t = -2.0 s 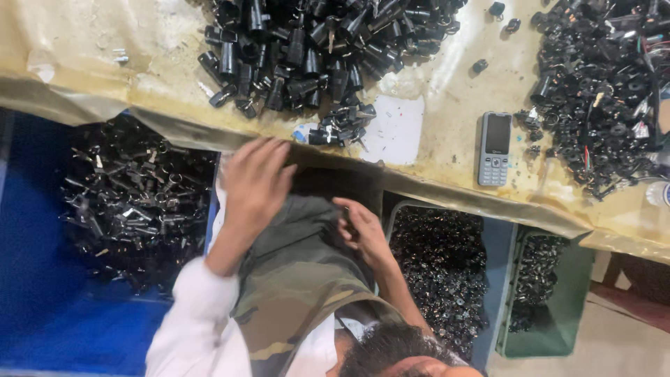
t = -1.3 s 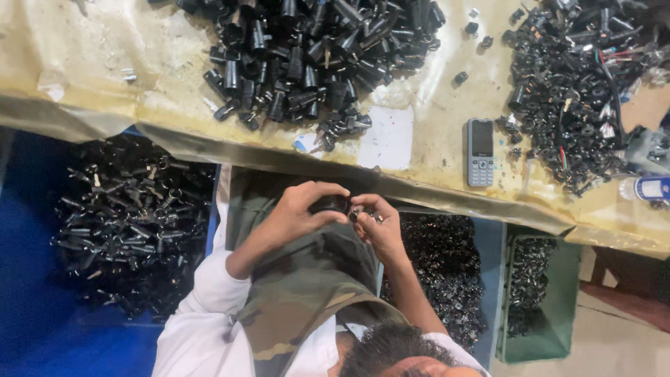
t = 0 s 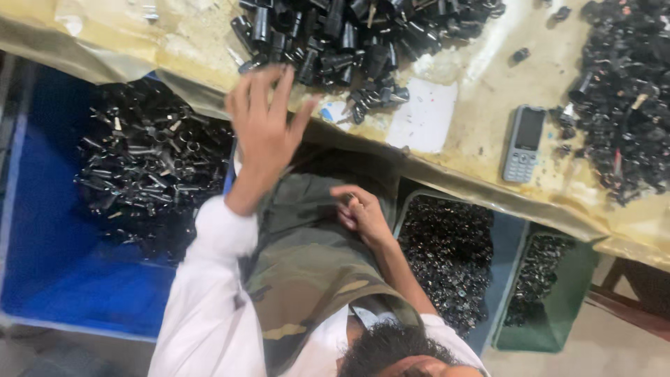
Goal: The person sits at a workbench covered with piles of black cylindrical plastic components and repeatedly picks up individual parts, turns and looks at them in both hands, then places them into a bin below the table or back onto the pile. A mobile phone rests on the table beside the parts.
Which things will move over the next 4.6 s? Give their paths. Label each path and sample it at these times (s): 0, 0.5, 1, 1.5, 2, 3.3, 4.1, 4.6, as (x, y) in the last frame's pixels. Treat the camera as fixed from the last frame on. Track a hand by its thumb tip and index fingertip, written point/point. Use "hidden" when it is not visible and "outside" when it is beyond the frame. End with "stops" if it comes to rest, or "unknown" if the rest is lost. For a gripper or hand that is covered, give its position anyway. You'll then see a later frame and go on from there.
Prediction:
black lock cylinder with keys: hidden (324, 70) (332, 190) (318, 192) hidden hidden hidden hidden
black lock cylinder with keys: hidden hidden hidden hidden hidden hidden (238, 44) (257, 91)
small black switch cap: hidden (356, 202) (347, 191) hidden hidden hidden hidden hidden
small black switch cap: hidden hidden hidden hidden (338, 195) (347, 206) hidden hidden
left hand: (310, 103)/(288, 78) (325, 86)/(325, 52) (335, 207)/(345, 167) (320, 203)/(321, 178) (280, 91)/(308, 67) (334, 217)/(345, 178) (225, 50)/(237, 8) (267, 100)/(265, 77)
right hand: (356, 200)/(338, 195) (364, 208)/(358, 197) (345, 197)/(348, 188) (336, 188)/(330, 184) (354, 199)/(336, 195) (347, 209)/(343, 206) (356, 192)/(342, 184) (347, 204)/(347, 189)

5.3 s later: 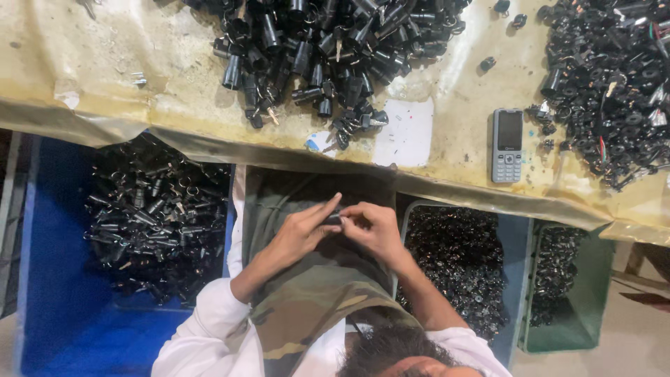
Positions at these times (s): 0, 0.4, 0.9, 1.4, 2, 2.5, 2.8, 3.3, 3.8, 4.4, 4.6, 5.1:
black lock cylinder with keys: (332, 220) (261, 202) hidden hidden hidden hidden hidden hidden hidden hidden hidden hidden
black lock cylinder with keys: hidden hidden hidden hidden hidden hidden hidden hidden hidden (370, 48) (360, 39) (350, 212)
left hand: (335, 233)/(339, 195) (270, 203)/(260, 189) (279, 133)/(275, 127) (319, 55)/(313, 28) (371, 83)/(381, 60) (477, 19)/outside (482, 22)/outside (606, 43)/outside (403, 81)/(415, 68) (383, 65)/(383, 30) (373, 58)/(375, 21) (351, 208)/(369, 187)
right hand: (347, 221)/(347, 215) (383, 206)/(383, 201) (403, 206)/(416, 196) (390, 207)/(383, 208) (423, 201)/(423, 185) (445, 219)/(439, 203) (423, 216)/(418, 207) (414, 229)/(409, 218) (427, 222)/(427, 215) (399, 223)/(402, 211) (392, 221)/(400, 208) (367, 231)/(362, 223)

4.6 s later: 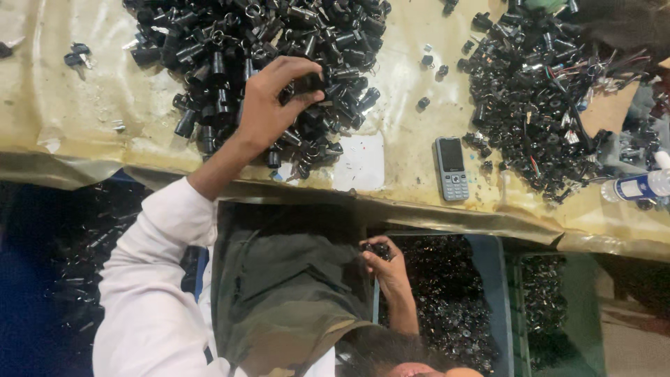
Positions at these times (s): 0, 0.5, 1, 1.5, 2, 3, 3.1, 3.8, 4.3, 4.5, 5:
black lock cylinder with keys: (308, 83) (321, 244) (307, 238) (301, 255) hidden hidden hidden hidden hidden hidden hidden
black lock cylinder with keys: hidden hidden hidden hidden hidden (254, 140) (254, 138) (311, 207) (291, 246) (295, 250) (211, 235)
left hand: (321, 97)/(317, 69) (319, 236)/(336, 216) (309, 256)/(309, 215) (305, 268)/(308, 228) (205, 237)/(194, 223) (257, 151)/(251, 130) (255, 153)/(249, 131) (316, 219)/(323, 188) (295, 261)/(296, 222) (296, 264)/(298, 225) (229, 229)/(216, 222)
right hand: (365, 253)/(372, 240) (341, 263)/(337, 258) (314, 242)/(319, 235) (311, 257)/(313, 250) (347, 242)/(337, 232) (490, 125)/(494, 118) (499, 120)/(513, 107) (338, 261)/(327, 254) (302, 246)/(307, 238) (308, 246)/(311, 239) (327, 242)/(319, 231)

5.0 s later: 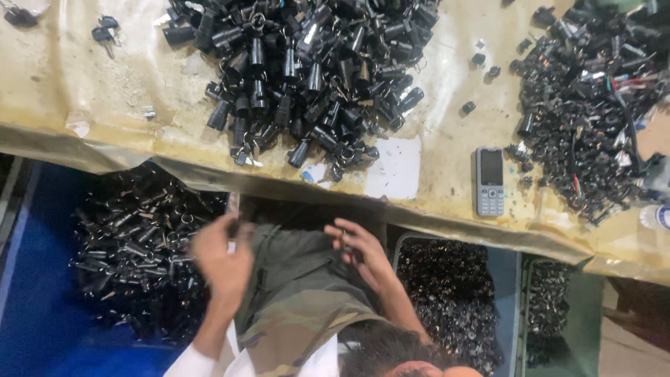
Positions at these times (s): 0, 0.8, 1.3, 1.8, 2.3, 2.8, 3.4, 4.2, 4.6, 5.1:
black lock cylinder with keys: (299, 154) (294, 149) (289, 143) (342, 224) (325, 248) (317, 255) hidden hidden hidden hidden
black lock cylinder with keys: hidden hidden hidden hidden hidden hidden hidden (322, 207) (324, 241) (315, 251)
small black switch cap: hidden (357, 251) (334, 254) (358, 225) (335, 249) hidden hidden hidden hidden hidden
small black switch cap: hidden hidden hidden hidden hidden hidden (326, 251) (342, 249) (332, 239) hidden
left hand: (253, 223)/(240, 214) (295, 166)/(287, 144) (298, 156)/(289, 131) (342, 234)/(351, 199) (327, 263)/(334, 225) (327, 264)/(327, 241) (304, 160)/(312, 134) (335, 217)/(329, 190) (328, 254)/(338, 223) (326, 260)/(327, 234)
right hand: (347, 239)/(339, 226) (363, 257)/(356, 247) (340, 257)/(333, 251) (360, 230)/(363, 229) (337, 249)/(337, 243) (328, 251)/(326, 248) (331, 258)/(326, 235) (343, 257)/(342, 247) (336, 245)/(337, 240) (327, 246)/(327, 245)

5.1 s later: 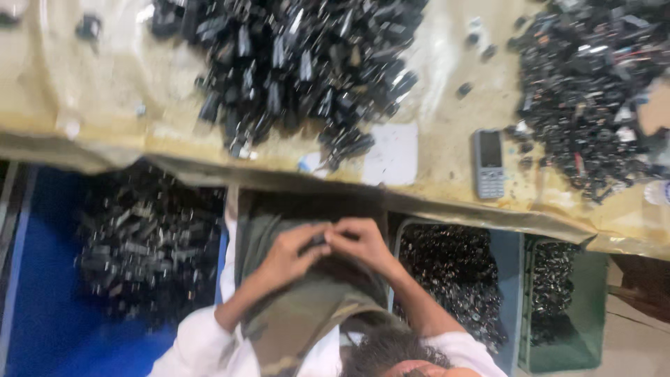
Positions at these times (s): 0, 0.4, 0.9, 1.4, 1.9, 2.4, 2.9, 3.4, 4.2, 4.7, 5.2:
black lock cylinder with keys: hidden hidden (250, 120) (329, 229) (322, 250) hidden hidden hidden hidden hidden hidden
black lock cylinder with keys: (209, 108) (209, 108) (209, 108) (209, 108) (209, 108) (209, 108) (230, 132) (323, 230) (276, 227) hidden hidden
left hand: (327, 250)/(326, 224) (253, 194)/(252, 186) (263, 131)/(244, 107) (331, 243)/(336, 206) (325, 258)/(329, 224) (230, 187)/(222, 184) (251, 127)/(229, 113) (331, 243)/(336, 206) (290, 231)/(284, 215) (263, 152)/(244, 131) (259, 152)/(246, 141)
right hand: (327, 236)/(327, 235) (347, 229)/(335, 223) (360, 239)/(357, 224) (338, 226)/(345, 224) (328, 248)/(328, 249) (337, 240)/(335, 244) (359, 241)/(350, 231) (341, 224)/(343, 222) (354, 232)/(354, 219) (384, 225)/(386, 222) (394, 221)/(383, 221)

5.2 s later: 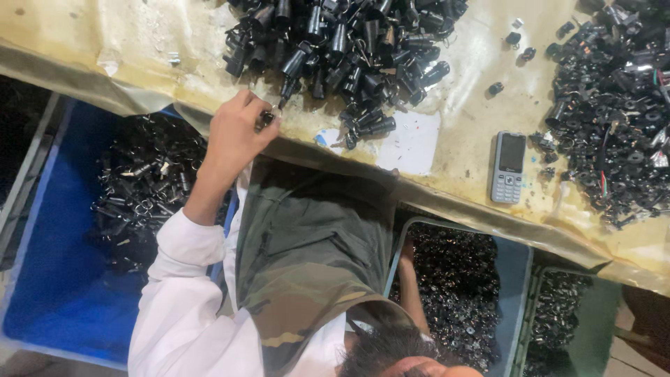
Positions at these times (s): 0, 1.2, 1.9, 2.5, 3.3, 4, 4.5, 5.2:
black lock cylinder with keys: (380, 127) (386, 135) (383, 126) (353, 198) (329, 223) hidden hidden hidden
black lock cylinder with keys: hidden hidden hidden hidden hidden hidden (255, 82) (332, 205)
left hand: (280, 122)/(270, 109) (391, 162)/(402, 134) (383, 142)/(386, 119) (353, 210)/(371, 188) (328, 236)/(338, 202) (283, 116)/(266, 107) (271, 88)/(250, 58) (339, 219)/(344, 179)
right hand: (402, 217)/(391, 217) (442, 237)/(439, 229) (452, 246)/(448, 237) (397, 226)/(380, 219) (339, 224)/(340, 217) (369, 212)/(353, 208) (377, 226)/(366, 218) (346, 213)/(346, 217)

